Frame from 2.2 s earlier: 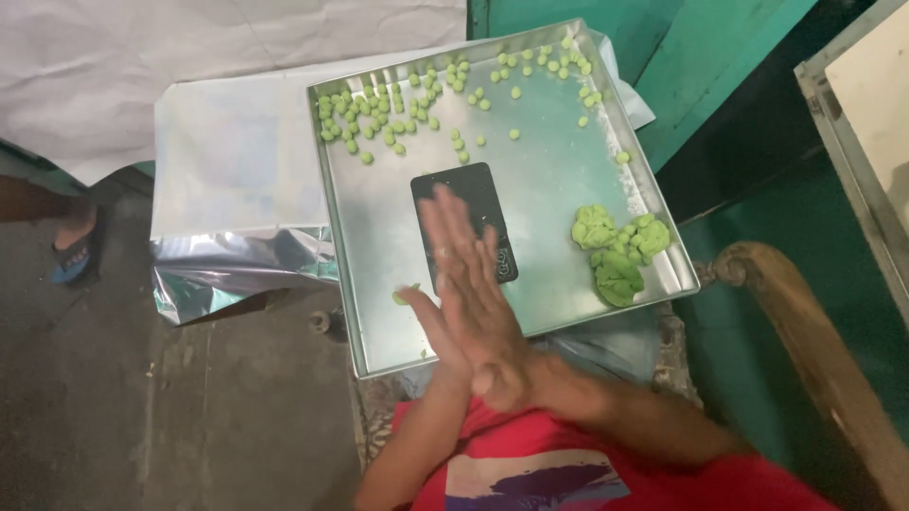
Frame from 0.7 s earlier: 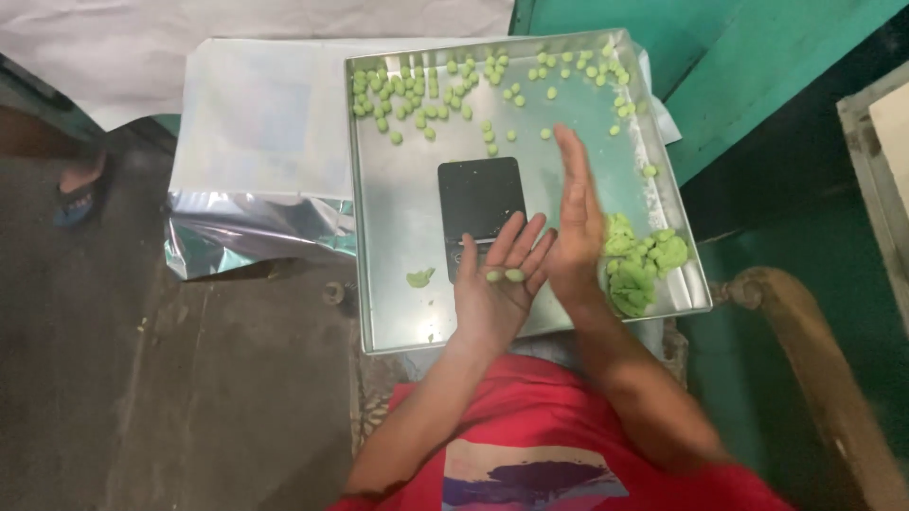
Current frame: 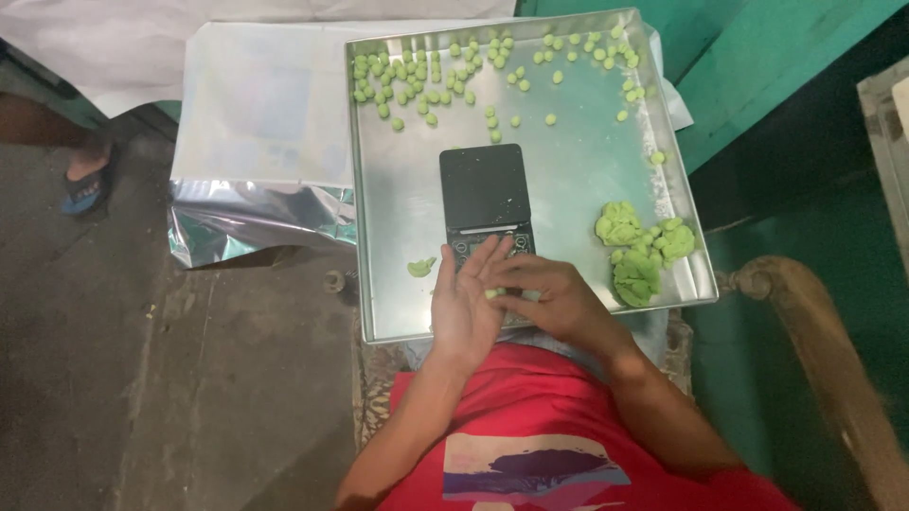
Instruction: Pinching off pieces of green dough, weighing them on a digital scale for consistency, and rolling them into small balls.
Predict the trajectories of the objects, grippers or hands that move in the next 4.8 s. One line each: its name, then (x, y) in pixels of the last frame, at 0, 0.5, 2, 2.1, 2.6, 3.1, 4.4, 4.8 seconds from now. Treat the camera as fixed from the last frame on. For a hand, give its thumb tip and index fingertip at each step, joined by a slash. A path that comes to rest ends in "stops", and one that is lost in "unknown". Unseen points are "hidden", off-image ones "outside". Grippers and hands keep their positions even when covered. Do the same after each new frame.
small green dough ball: (500, 291) (575, 133) (577, 78) stops
small green dough ball: (490, 294) (566, 135) (602, 63) stops
green dough scrap: (420, 267) (429, 266) (475, 283) (477, 286) (465, 306) (457, 293) (466, 299) (466, 299)
small green dough piece: hidden hidden hidden hidden hidden (508, 220) (502, 188) (513, 223)
left hand: (444, 249)/(494, 239) (438, 273)/(418, 242) (481, 296)/(473, 278) (482, 300)/(476, 283) (474, 309)/(469, 304) (458, 298)/(466, 284) (498, 194)/(493, 196) (510, 229)/(507, 216)
right hand: (492, 302)/(483, 284) (580, 145)/(594, 129) (480, 292)/(474, 273) (480, 294)/(475, 277) (479, 303)/(479, 305) (514, 221)/(508, 209) (527, 215)/(529, 194) (519, 224)/(521, 214)

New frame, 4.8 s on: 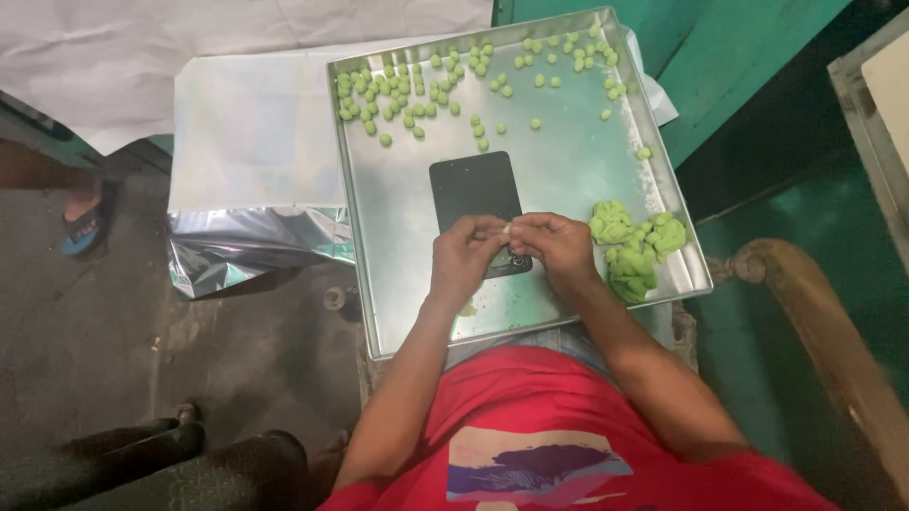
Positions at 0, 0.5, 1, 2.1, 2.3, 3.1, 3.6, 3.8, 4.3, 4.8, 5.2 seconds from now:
small green dough piece: (507, 230) (504, 234) (506, 234) (483, 288) (484, 274) (498, 245) (497, 252) (498, 248) (508, 267) (494, 252) (493, 261)
left hand: (505, 236)/(500, 224) (497, 241)/(498, 230) (499, 238)/(503, 235) (608, 226)/(616, 228) (592, 231)/(599, 230) (495, 254)/(493, 242) (491, 253)/(497, 248) (500, 260)/(499, 245) (508, 276)/(505, 247) (489, 254)/(490, 252) (489, 255)/(490, 266)
right hand: (513, 230)/(514, 220) (513, 244)/(513, 228) (505, 243)/(508, 229) (501, 295)/(491, 281) (496, 285)/(496, 272) (504, 253)/(504, 239) (502, 256)/(501, 243) (503, 249)/(504, 246) (510, 260)/(516, 271) (501, 258)/(498, 248) (497, 269)/(492, 251)

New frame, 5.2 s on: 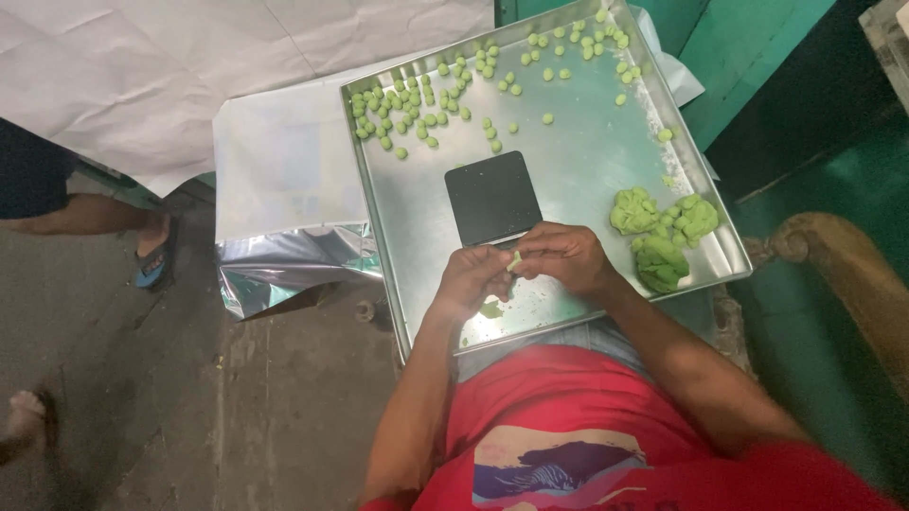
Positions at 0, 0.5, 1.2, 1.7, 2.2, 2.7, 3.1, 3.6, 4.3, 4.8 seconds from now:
small green dough piece: (514, 260) (524, 264) (511, 249) (516, 245) (511, 243) (508, 252) (514, 240) (510, 252) (516, 249) (508, 244)
left hand: (510, 254)/(513, 265) (520, 270)/(521, 259) (508, 252)/(504, 244) (506, 244)/(514, 249) (512, 249)/(509, 235) (502, 246)/(513, 247) (517, 249)/(513, 238) (506, 251)/(517, 249) (514, 260)/(517, 253) (512, 256)/(515, 245)
right hand: (518, 268)/(511, 250) (530, 261)/(524, 268) (519, 256)/(515, 245) (522, 250)/(518, 241) (519, 247)/(513, 242) (513, 254)/(509, 242) (521, 243)/(517, 239) (518, 256)/(516, 244) (520, 251)/(516, 243) (517, 255)/(506, 236)

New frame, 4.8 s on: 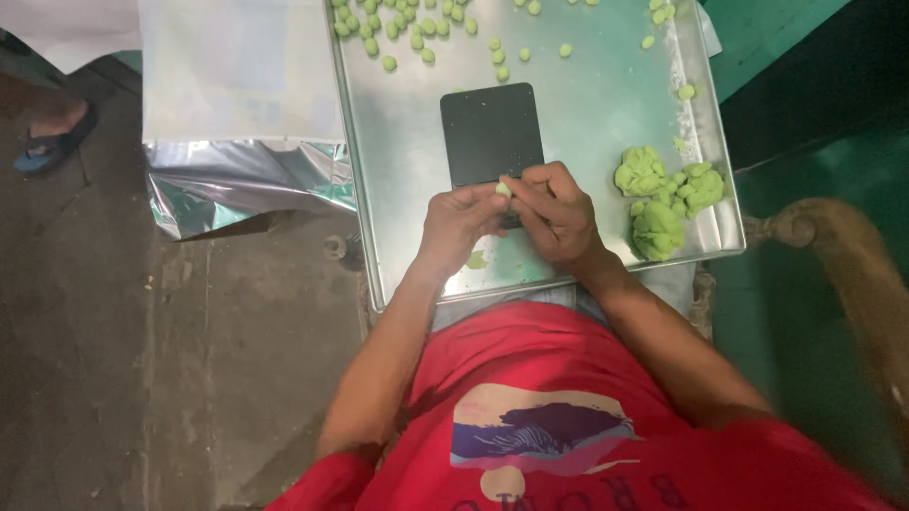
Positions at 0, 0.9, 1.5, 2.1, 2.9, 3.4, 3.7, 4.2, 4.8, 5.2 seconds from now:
green dough scrap: (476, 260) (476, 256) (476, 254) (454, 236) (476, 232) hidden hidden hidden hidden hidden
small green dough piece: (504, 189) (577, 180) (580, 170) (569, 173) hidden hidden hidden hidden hidden hidden
left hand: (505, 203)/(508, 191) (484, 263)/(478, 247) (487, 260)/(485, 244) (467, 238)/(466, 223) (491, 243)/(489, 226) (436, 227)/(450, 229) (444, 239)/(462, 242) (445, 235)/(457, 235) (444, 237)/(461, 239) (455, 241)/(468, 244)
right hand: (516, 202)/(506, 179) (572, 181)/(560, 167) (576, 171)/(572, 150) (564, 175)/(559, 158) (607, 195)/(596, 205) (567, 179)/(559, 166) (571, 178)/(570, 158) (579, 173)/(579, 158) (587, 167)/(586, 156) (596, 167)/(608, 145)

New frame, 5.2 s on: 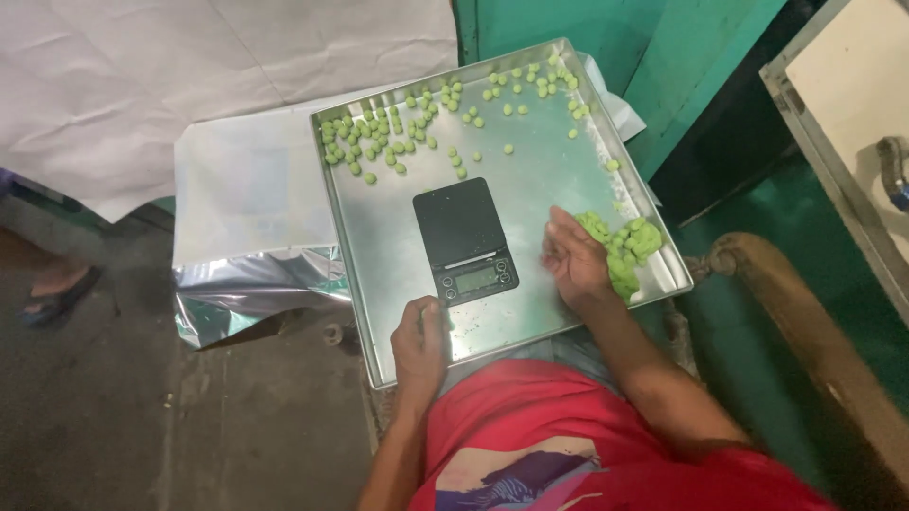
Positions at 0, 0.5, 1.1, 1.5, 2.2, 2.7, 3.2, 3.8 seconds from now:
green dough scrap: hidden (457, 312) (459, 321) (428, 310) (432, 310) (435, 309) (416, 301) hidden
small green dough piece: hidden hidden (466, 320) (470, 311) (462, 229) (497, 242) (531, 256) (539, 259)
left hand: (431, 304)/(445, 306) (463, 319)/(449, 299) (467, 326)/(466, 320) (442, 310)/(433, 299) (451, 310)/(443, 297) (448, 314)/(438, 299) (418, 301)/(426, 292) (415, 305)/(438, 309)
right hand: (544, 229)/(554, 211) (474, 324)/(461, 297) (470, 325)/(465, 312) (478, 310)/(469, 299) (494, 252)/(491, 229) (468, 243)/(457, 239) (529, 263)/(524, 245) (536, 260)/(529, 251)

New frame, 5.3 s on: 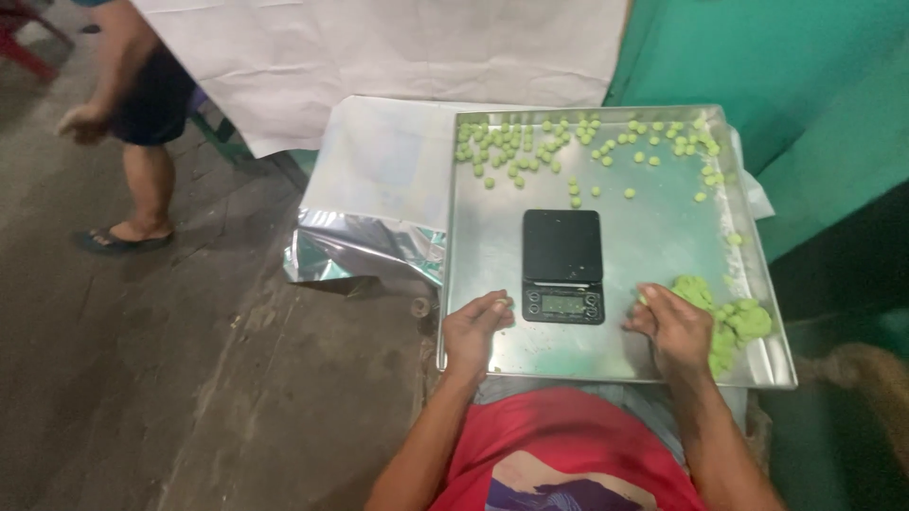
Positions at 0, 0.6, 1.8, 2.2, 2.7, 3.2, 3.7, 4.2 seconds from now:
green dough scrap: (507, 301) hidden (490, 294) (490, 300) (488, 302) (489, 301) (491, 300) hidden
right hand: (647, 290)/(647, 284) (635, 295)/(629, 296) (632, 299)/(630, 288) (640, 296)/(636, 291) (636, 293)/(640, 288) (629, 302)/(631, 292) (631, 296)/(637, 286) (635, 299)/(635, 285)

